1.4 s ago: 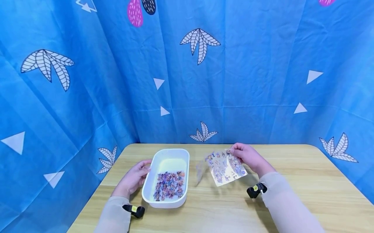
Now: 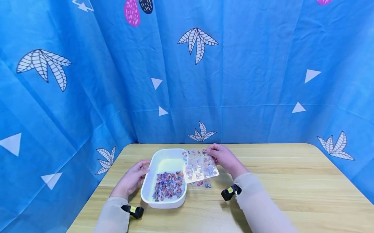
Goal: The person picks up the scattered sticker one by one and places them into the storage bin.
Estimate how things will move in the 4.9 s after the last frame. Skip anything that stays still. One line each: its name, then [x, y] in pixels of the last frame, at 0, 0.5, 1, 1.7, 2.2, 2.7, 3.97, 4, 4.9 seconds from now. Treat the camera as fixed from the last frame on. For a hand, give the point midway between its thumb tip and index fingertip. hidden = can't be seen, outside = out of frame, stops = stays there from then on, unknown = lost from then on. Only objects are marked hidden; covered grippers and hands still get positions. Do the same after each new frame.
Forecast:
clear sticker sheet densely covered with small figures: [200, 166] [182, 167] [174, 168] [171, 170] [169, 173] [169, 176] [169, 184] stops
right hand: [204, 153] [192, 157] [186, 158] [183, 162] [182, 165] [182, 167] [192, 163] [192, 163] [204, 160]

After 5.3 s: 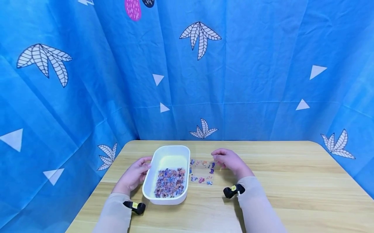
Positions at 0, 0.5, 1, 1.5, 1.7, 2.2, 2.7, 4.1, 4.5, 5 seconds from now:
clear sticker sheet with colorful border figures: [202, 172] [202, 172] [202, 172] [202, 172] [202, 172] [202, 169] [203, 164] [206, 162] [207, 161] [204, 158]
right hand: [211, 157] [211, 161] [211, 163] [211, 165] [211, 166] [213, 166] [215, 162] [217, 152] [217, 151] [215, 149]

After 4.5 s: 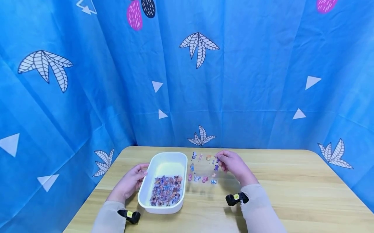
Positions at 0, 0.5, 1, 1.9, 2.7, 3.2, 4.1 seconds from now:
clear sticker sheet with colorful border figures: [204, 168] [201, 165] [190, 167] [173, 171] [168, 180] [169, 183] [167, 189]
right hand: [215, 158] [212, 156] [202, 160] [188, 167] [181, 172] [181, 174] [184, 171]

